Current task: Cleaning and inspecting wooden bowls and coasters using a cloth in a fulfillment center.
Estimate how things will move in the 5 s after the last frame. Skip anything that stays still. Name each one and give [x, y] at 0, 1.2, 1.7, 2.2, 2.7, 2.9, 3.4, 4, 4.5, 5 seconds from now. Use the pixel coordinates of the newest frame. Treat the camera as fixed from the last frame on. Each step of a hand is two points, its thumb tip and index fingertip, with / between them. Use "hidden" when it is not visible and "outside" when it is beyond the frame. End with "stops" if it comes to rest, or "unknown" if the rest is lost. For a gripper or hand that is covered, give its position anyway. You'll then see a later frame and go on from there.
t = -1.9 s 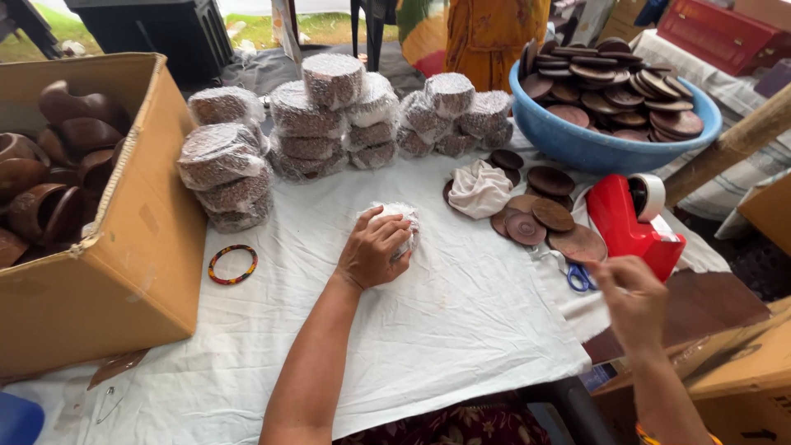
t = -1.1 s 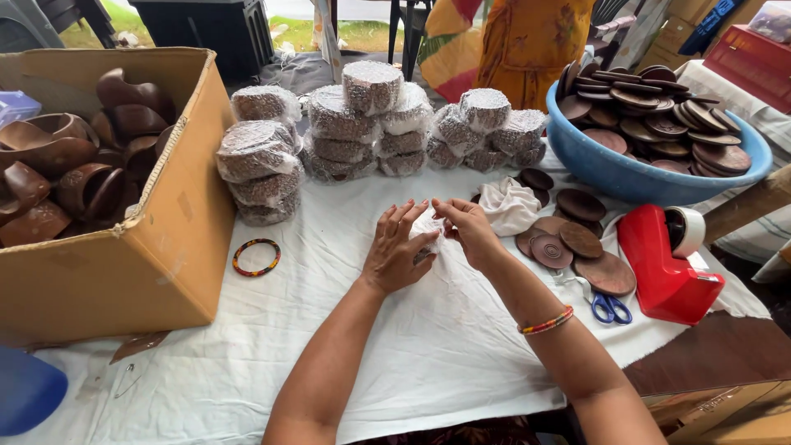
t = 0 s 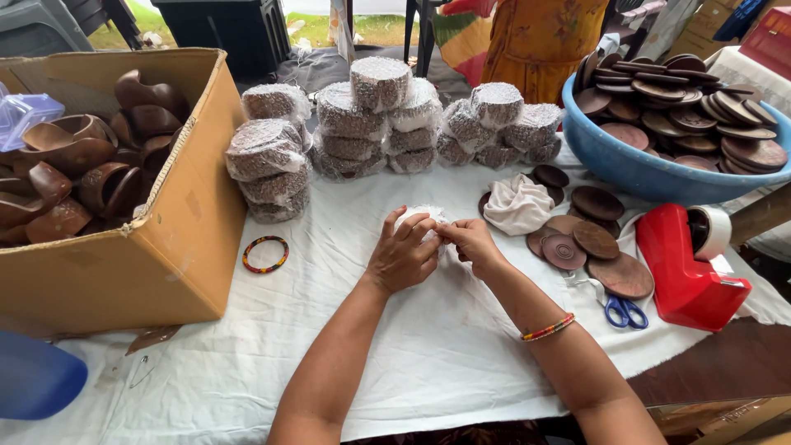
left hand: [438, 249]/[438, 239] [438, 247]/[437, 230] [433, 248]/[436, 233] [439, 248]/[438, 234] [438, 248]/[436, 235] [436, 247]/[434, 234] [433, 248]/[433, 234] [437, 258]/[399, 192] [433, 259]/[403, 194] [432, 261]/[405, 197]
right hand: [438, 225]/[445, 239] [441, 239]/[454, 256] [439, 247]/[449, 263] [440, 248]/[448, 248] [439, 255]/[441, 248] [436, 256]/[442, 249] [436, 251]/[450, 246] [430, 257]/[435, 214] [427, 259]/[433, 212] [426, 263]/[434, 213]

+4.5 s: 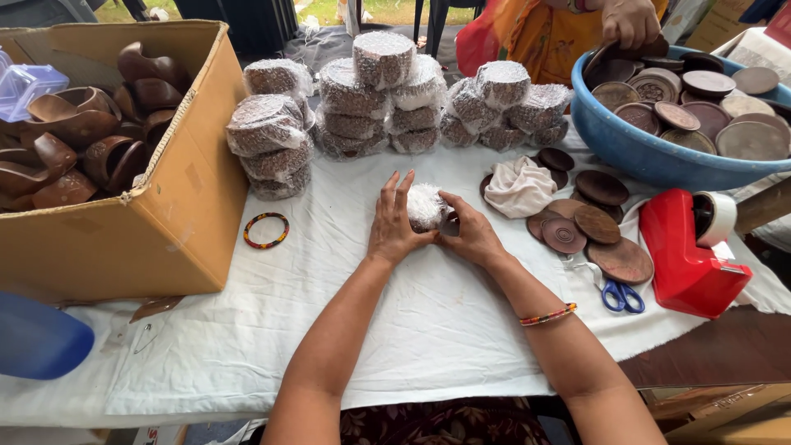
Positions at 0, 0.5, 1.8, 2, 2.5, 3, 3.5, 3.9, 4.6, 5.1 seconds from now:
bubble-wrapped wooden coaster set: [425, 208] [425, 210] [435, 197] [429, 192] [403, 178] [435, 142] [597, 41] [565, 64] [562, 80] [564, 78]
left hand: [439, 239]/[411, 172] [437, 240]/[412, 175] [411, 199]/[417, 182] [408, 197]/[420, 177] [378, 193]/[399, 179] [374, 184]/[409, 180] [394, 186]/[419, 188] [411, 192]/[425, 192] [418, 194]/[428, 192] [419, 195]/[431, 194]
right hand: [432, 239]/[440, 192] [431, 242]/[442, 193] [424, 247]/[459, 177] [421, 252]/[466, 181] [402, 221]/[399, 147] [434, 192]/[441, 115] [577, 75]/[614, 2] [555, 88]/[578, 27] [554, 76]/[581, 69] [553, 86]/[580, 59]

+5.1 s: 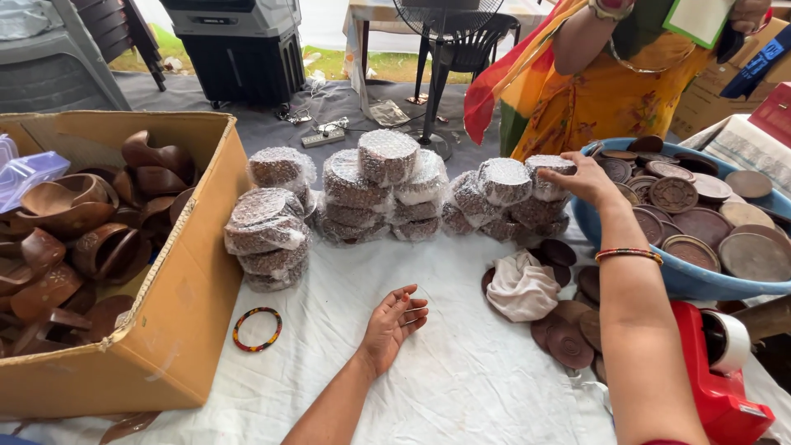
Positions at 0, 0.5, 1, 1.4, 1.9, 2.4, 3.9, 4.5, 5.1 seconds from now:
bubble-wrapped wooden coaster set: [504, 182] [504, 182] [499, 175] [501, 169] [490, 176] stops
right hand: [540, 180]/[566, 152] [525, 159]/[544, 134] [492, 194]/[506, 153] [495, 178]/[517, 150] [490, 185]/[505, 162] [542, 174]/[567, 162] [540, 167]/[570, 148] [531, 174]/[555, 164] [536, 183]/[556, 155]

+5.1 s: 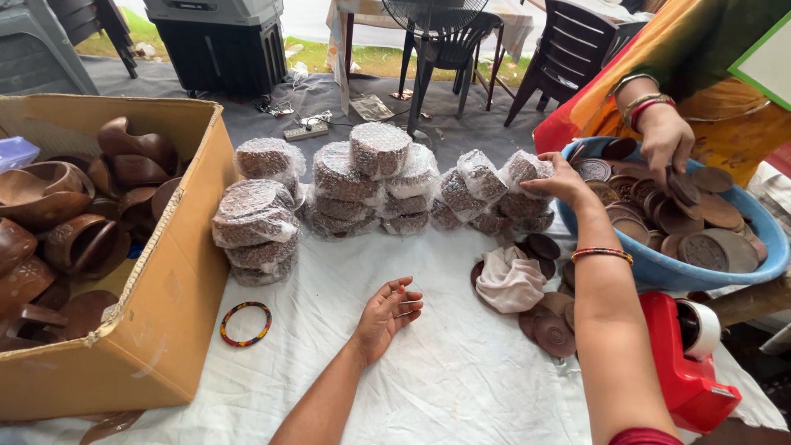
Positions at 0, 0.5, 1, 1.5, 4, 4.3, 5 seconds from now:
bubble-wrapped wooden coaster set: [528, 174] [529, 174] [530, 173] [556, 175] stops
white wiping cloth: [509, 281] [509, 281] [509, 281] [509, 281] [422, 288] [414, 285] [402, 257]
dark wooden bowl with green sticker: hidden hidden hidden hidden outside [319, 258] [387, 273]
left hand: [401, 286]/[412, 280] [401, 286]/[412, 281] [402, 285]/[413, 279] [398, 284]/[409, 275] outside [309, 215]/[317, 210] [358, 249]/[394, 245]
right hand: [522, 183]/[541, 156] [519, 154]/[549, 161] [513, 190]/[553, 150] [513, 191]/[544, 156] [378, 342]/[400, 327] [377, 303]/[387, 297] [403, 262]/[404, 243]

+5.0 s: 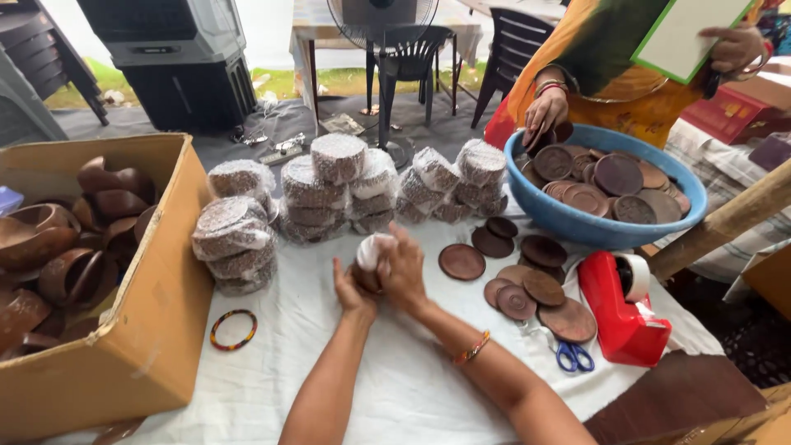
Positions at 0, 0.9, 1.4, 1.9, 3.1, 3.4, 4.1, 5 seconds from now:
white wiping cloth: [374, 252] [359, 258] [372, 261] [372, 259] [393, 251] [376, 260] [379, 255] [373, 263]
dark wooden bowl with green sticker: [368, 273] [383, 269] [364, 287] [366, 289] [369, 273] [367, 284] [373, 280] [362, 286]
left hand: [337, 253]/[372, 245] [324, 268]/[363, 261] [316, 274]/[360, 260] [320, 274]/[364, 263] [360, 272]/[372, 258] [361, 273]/[356, 248] [361, 273]/[355, 251] [336, 271]/[368, 262]
right hand: [380, 259]/[378, 241] [356, 304]/[348, 285] [367, 292]/[363, 262] [375, 271]/[375, 251] [395, 237]/[392, 242] [357, 279]/[366, 265] [371, 272]/[376, 259] [349, 319]/[357, 291]

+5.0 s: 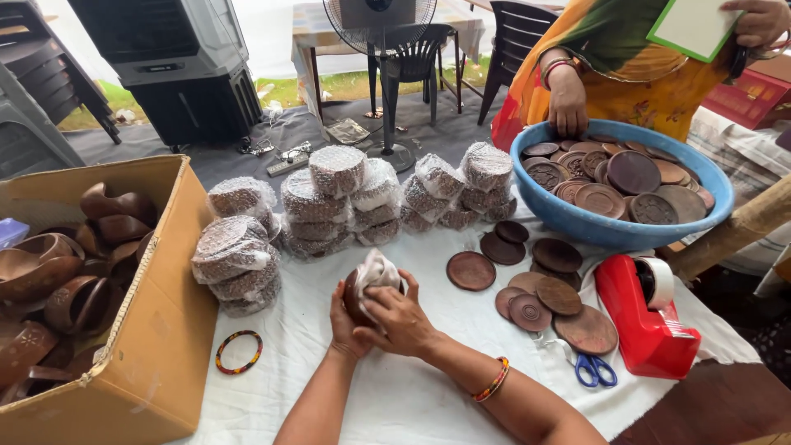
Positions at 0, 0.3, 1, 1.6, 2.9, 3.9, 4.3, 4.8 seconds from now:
white wiping cloth: [376, 277] [381, 276] [384, 286] [365, 305] [377, 290] [383, 300] [381, 286] [384, 280]
right hand: [355, 333]/[364, 303] [357, 326]/[378, 288] [357, 323]/[375, 280] [359, 328]/[358, 305] [364, 326]/[369, 283] [370, 326]/[376, 311] [364, 328]/[369, 285] [360, 310]/[372, 276]

